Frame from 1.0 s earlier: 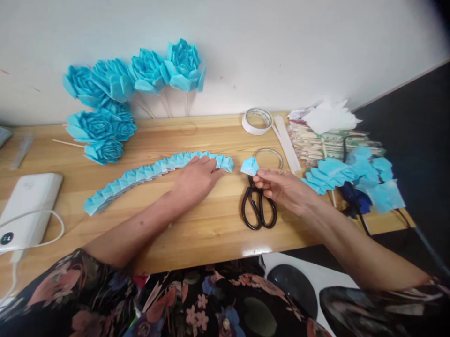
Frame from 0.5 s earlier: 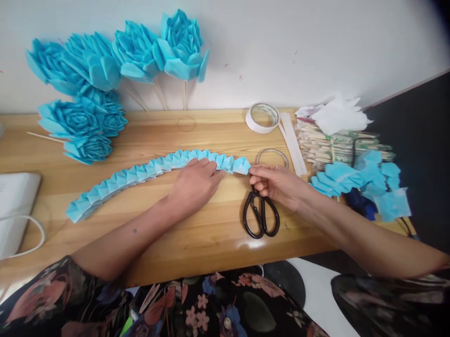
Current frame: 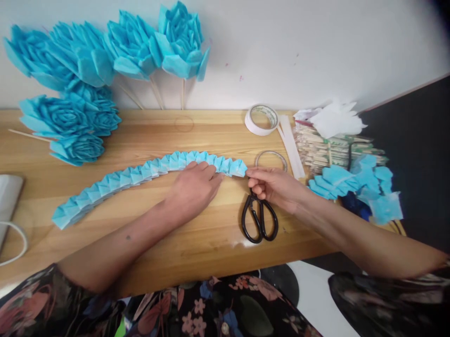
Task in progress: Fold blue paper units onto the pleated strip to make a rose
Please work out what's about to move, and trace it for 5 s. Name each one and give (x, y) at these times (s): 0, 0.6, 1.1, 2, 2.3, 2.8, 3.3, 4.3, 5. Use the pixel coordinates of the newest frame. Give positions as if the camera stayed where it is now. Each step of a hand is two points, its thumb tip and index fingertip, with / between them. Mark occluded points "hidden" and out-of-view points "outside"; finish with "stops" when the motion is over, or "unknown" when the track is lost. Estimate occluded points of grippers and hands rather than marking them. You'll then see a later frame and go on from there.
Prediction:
left hand: (218, 181)/(215, 182) (218, 183)/(217, 181) (223, 181)/(225, 177) (222, 180)/(221, 180) (222, 180)/(221, 180) (222, 181)/(220, 182) (221, 181)/(220, 182) (219, 186)/(219, 182) (58, 183)/(85, 176)
right hand: (245, 174)/(245, 175) (245, 173)/(244, 174) (245, 173)/(244, 175) (257, 169)/(254, 177) (248, 164)/(233, 164) (241, 166)/(235, 166) (239, 164)/(231, 169) (266, 155)/(249, 148) (230, 217)/(209, 210)

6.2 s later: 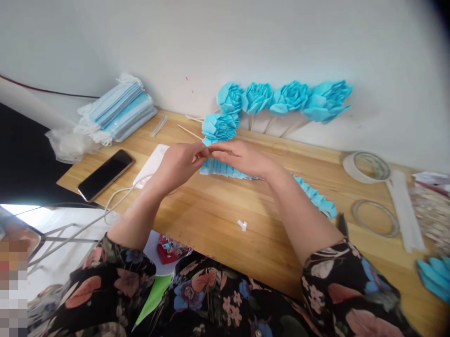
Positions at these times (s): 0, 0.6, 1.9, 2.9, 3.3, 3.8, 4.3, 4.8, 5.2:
long pleated strip of blue paper petals: (257, 176) (259, 174) (260, 170) (258, 171) (263, 171) (279, 197) stops
left hand: (203, 158)/(206, 160) (211, 138)/(215, 152) (243, 131)/(240, 134) (241, 134)/(239, 138) (253, 125)/(250, 130) (299, 134)/(281, 142) (303, 144)/(282, 154) (298, 152)/(285, 156) (294, 147)/(281, 153)
right hand: (212, 154)/(203, 157) (221, 139)/(215, 131) (274, 105)/(244, 115) (383, 244)/(372, 220) (320, 207)/(309, 195) (354, 180)/(332, 170) (304, 143)/(297, 153) (307, 145)/(302, 160) (312, 147)/(297, 154)

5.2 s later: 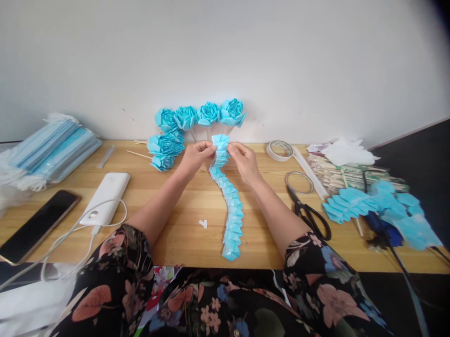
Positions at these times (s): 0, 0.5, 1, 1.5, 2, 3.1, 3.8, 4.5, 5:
right hand: (229, 145)/(226, 152) (228, 145)/(227, 153) (227, 147)/(226, 155) (235, 142)/(229, 156) (228, 147)/(229, 159) (225, 151)/(223, 155) (228, 148)/(225, 155) (227, 150)/(228, 158) (224, 154)/(224, 160)

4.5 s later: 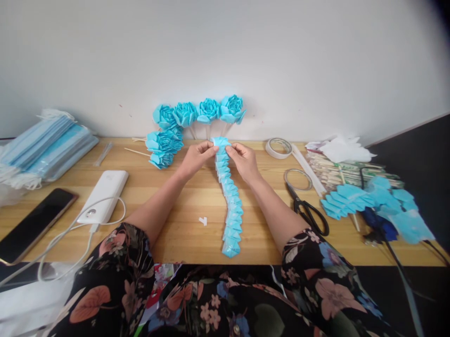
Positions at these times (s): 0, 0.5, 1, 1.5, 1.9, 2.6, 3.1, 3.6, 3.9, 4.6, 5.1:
long pleated strip of blue paper petals: (226, 182) (225, 178) (225, 179) (224, 176) (222, 178) (224, 179) (224, 179) (222, 175) (222, 175) (222, 174) (220, 172)
left hand: (220, 147)/(215, 154) (216, 143)/(213, 152) (218, 155)/(214, 154) (214, 154)/(212, 148) (216, 158)/(215, 146) (217, 161)/(217, 148) (222, 167)/(221, 144) (216, 159)/(214, 139) stops
right hand: (226, 147)/(227, 155) (223, 151)/(224, 157) (223, 149)/(223, 158) (223, 150)/(222, 159) (227, 148)/(223, 160) (222, 158)/(226, 164) (229, 152)/(229, 164) (224, 156)/(224, 165) (221, 158)/(227, 167) (223, 158)/(223, 162) (224, 158)/(223, 164)

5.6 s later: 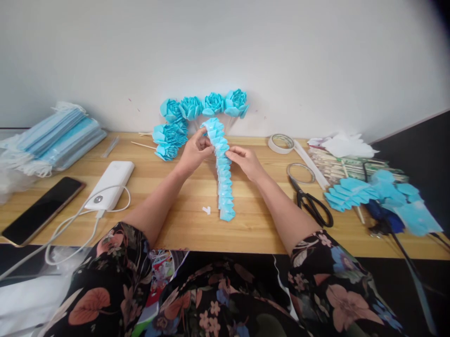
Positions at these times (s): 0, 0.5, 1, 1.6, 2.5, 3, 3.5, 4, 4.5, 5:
long pleated strip of blue paper petals: (223, 161) (224, 161) (224, 160) (224, 157) (223, 155) (224, 153) (223, 151) (222, 150) (221, 144) (223, 142)

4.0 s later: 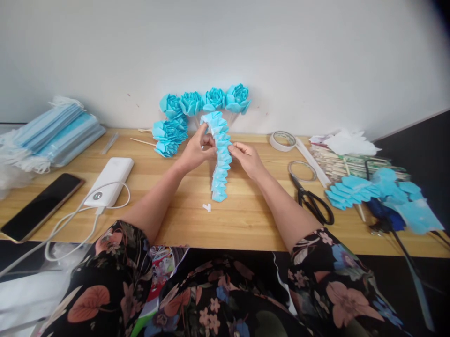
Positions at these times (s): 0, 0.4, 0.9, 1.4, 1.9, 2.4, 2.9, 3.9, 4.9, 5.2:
long pleated strip of blue paper petals: (223, 147) (222, 141) (224, 138) (224, 141) (235, 153) (228, 157) (226, 159) (224, 156) stops
left hand: (221, 151)/(218, 126) (219, 147)/(215, 124) (218, 149)/(219, 132) (215, 162)/(219, 160) (224, 152)/(224, 165) (230, 158)/(222, 164) (225, 160)/(220, 166) (221, 158)/(217, 166) (222, 163)/(219, 167) (220, 159)/(216, 165)
right hand: (228, 146)/(229, 155) (224, 152)/(226, 157) (227, 150)/(229, 155) (253, 150)/(252, 151) (243, 156)/(243, 158) (230, 162)/(231, 164) (228, 156)/(231, 165) (232, 157)/(231, 165) (227, 162)/(231, 169) (228, 162)/(229, 169)

